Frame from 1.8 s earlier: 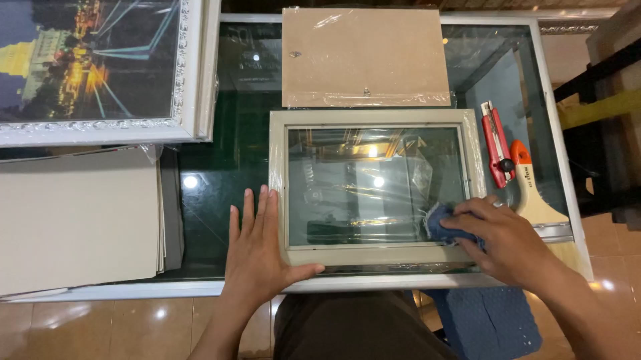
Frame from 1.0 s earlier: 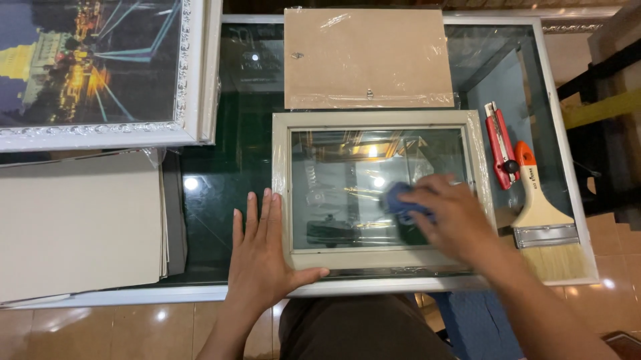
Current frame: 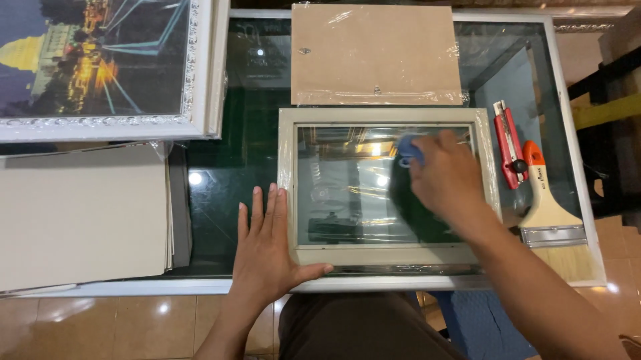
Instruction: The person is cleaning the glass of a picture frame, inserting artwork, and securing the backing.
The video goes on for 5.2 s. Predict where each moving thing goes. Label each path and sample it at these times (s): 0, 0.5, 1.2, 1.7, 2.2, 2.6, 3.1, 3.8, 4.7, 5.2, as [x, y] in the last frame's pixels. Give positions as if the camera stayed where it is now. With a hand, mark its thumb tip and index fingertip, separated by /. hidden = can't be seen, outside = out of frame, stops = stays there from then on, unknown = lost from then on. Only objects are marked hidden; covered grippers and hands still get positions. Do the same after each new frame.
blue denim cleaning cloth: [410, 151] [310, 169] [369, 270] [378, 302] [330, 198] [308, 132] [334, 147] hidden hidden [464, 226]
cream picture frame with glass: [388, 187] [389, 182] [385, 186] [385, 186] [385, 186] [380, 182] [378, 180] [375, 179] stops
left hand: [332, 270]/[277, 193] [334, 269]/[278, 191] [330, 272]/[352, 244] [365, 322]/[382, 237] [344, 212]/[332, 186] [310, 142]/[296, 125] [328, 150]/[319, 132] [421, 149]/[423, 130] [451, 190]/[458, 179] [454, 221]/[464, 221]
right hand: [416, 163]/[416, 142] [324, 186]/[311, 167] [375, 280]/[367, 253] [393, 294]/[359, 244] [419, 225]/[437, 185] [463, 164]/[480, 146] [464, 163]/[473, 146] [471, 165]/[471, 146] [481, 160]/[471, 146] [468, 166]/[470, 144]

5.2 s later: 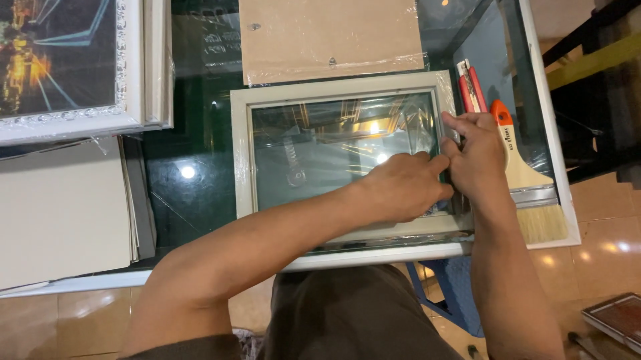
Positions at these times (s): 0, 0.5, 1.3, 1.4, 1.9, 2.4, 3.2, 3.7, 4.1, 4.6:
blue denim cleaning cloth: [439, 202] [309, 203] [384, 181] [414, 163] [304, 214] [297, 177] [264, 123] [291, 215] [442, 194] [272, 187]
left hand: [428, 197]/[439, 197] [290, 208]/[319, 202] [349, 227]/[346, 191] [319, 229]/[300, 186] [299, 250]/[237, 190] [299, 251]/[239, 191] [298, 257]/[238, 185] stops
right hand: [445, 139]/[445, 115] [449, 140]/[447, 118] [377, 196]/[379, 160] [408, 179]/[409, 148] [323, 228]/[304, 203] [311, 200]/[295, 170] [279, 137]/[261, 115] [316, 235]/[287, 212] [449, 216]/[431, 194] [296, 202]/[269, 186]

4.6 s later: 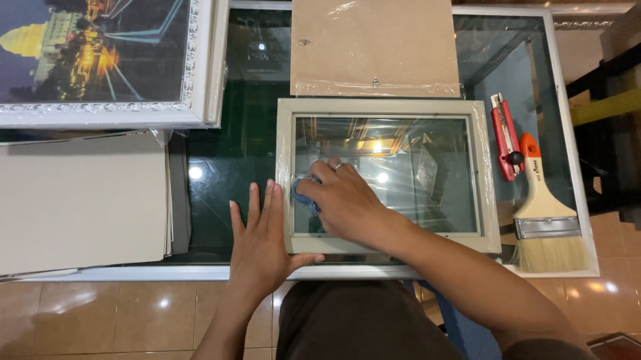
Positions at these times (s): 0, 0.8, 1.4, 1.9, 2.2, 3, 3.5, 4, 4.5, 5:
blue denim cleaning cloth: [304, 193] [308, 174] [446, 144] [311, 132] [294, 125] [349, 220] [304, 154] [452, 129] [447, 212] [321, 194]
left hand: [325, 261]/[273, 187] [324, 261]/[274, 188] [323, 262]/[275, 190] [321, 257]/[274, 189] [316, 257]/[276, 190] [311, 261]/[275, 191] stops
right hand: [326, 210]/[303, 191] [329, 184]/[310, 167] [446, 156]/[443, 137] [326, 143]/[321, 128] [308, 134]/[292, 120] [364, 241]/[341, 216] [314, 169]/[305, 147] [453, 140]/[454, 123] [455, 234]/[441, 207] [344, 215]/[328, 187]

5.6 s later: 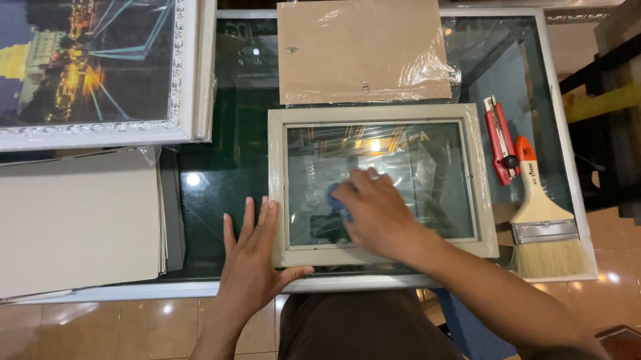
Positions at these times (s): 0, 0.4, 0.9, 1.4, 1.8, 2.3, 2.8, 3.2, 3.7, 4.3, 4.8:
blue denim cleaning cloth: [340, 200] [416, 153] [300, 151] [382, 185] [347, 157] [444, 140] [422, 156] [389, 211] [290, 147] [451, 198] [334, 209]
right hand: [351, 222]/[337, 195] [422, 167]/[418, 146] [314, 159]/[301, 140] [389, 200]/[379, 177] [354, 174]/[349, 147] [441, 149]/[443, 132] [425, 166]/[423, 147] [394, 227]/[385, 206] [301, 161]/[290, 140] [456, 216]/[447, 194] [355, 226]/[326, 207]

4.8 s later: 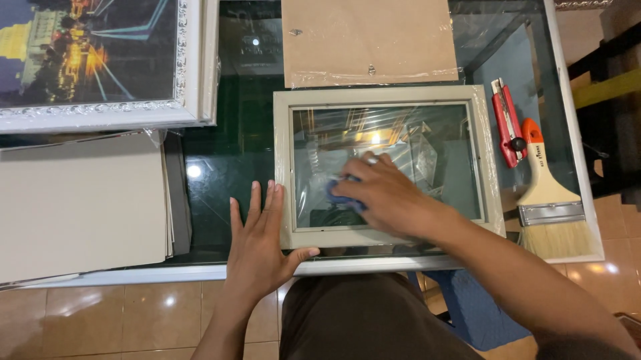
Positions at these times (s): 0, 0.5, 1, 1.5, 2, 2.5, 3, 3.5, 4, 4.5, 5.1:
blue denim cleaning cloth: [343, 195] [414, 204] [305, 158] [435, 119] [453, 208] [413, 141] [385, 117] [355, 131] [319, 169] [313, 217] [442, 206]
right hand: [363, 212]/[335, 193] [436, 226]/[401, 209] [320, 175]/[301, 157] [433, 133]/[426, 117] [458, 228]/[443, 202] [418, 159]/[405, 137] [394, 138]/[381, 115] [365, 144]/[349, 123] [333, 183]/[309, 161] [338, 231]/[307, 211] [448, 227]/[437, 204]

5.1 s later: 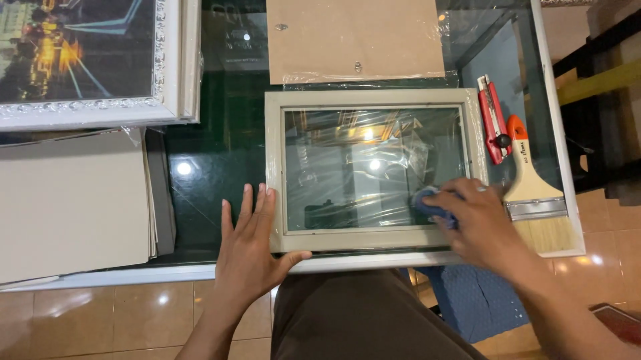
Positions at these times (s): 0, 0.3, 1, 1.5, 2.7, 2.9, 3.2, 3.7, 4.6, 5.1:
blue denim cleaning cloth: [433, 204] [298, 219] [294, 153] [450, 127] [362, 151] [344, 223] [394, 135] [402, 179] [448, 128] [423, 146]
right hand: [438, 225]/[427, 202] [328, 236]/[297, 219] [305, 171]/[296, 142] [450, 138]/[452, 120] [369, 170]/[361, 143] [364, 244]/[340, 217] [395, 145]/[395, 125] [402, 191]/[394, 169] [449, 142]/[450, 122] [423, 158]/[421, 138]

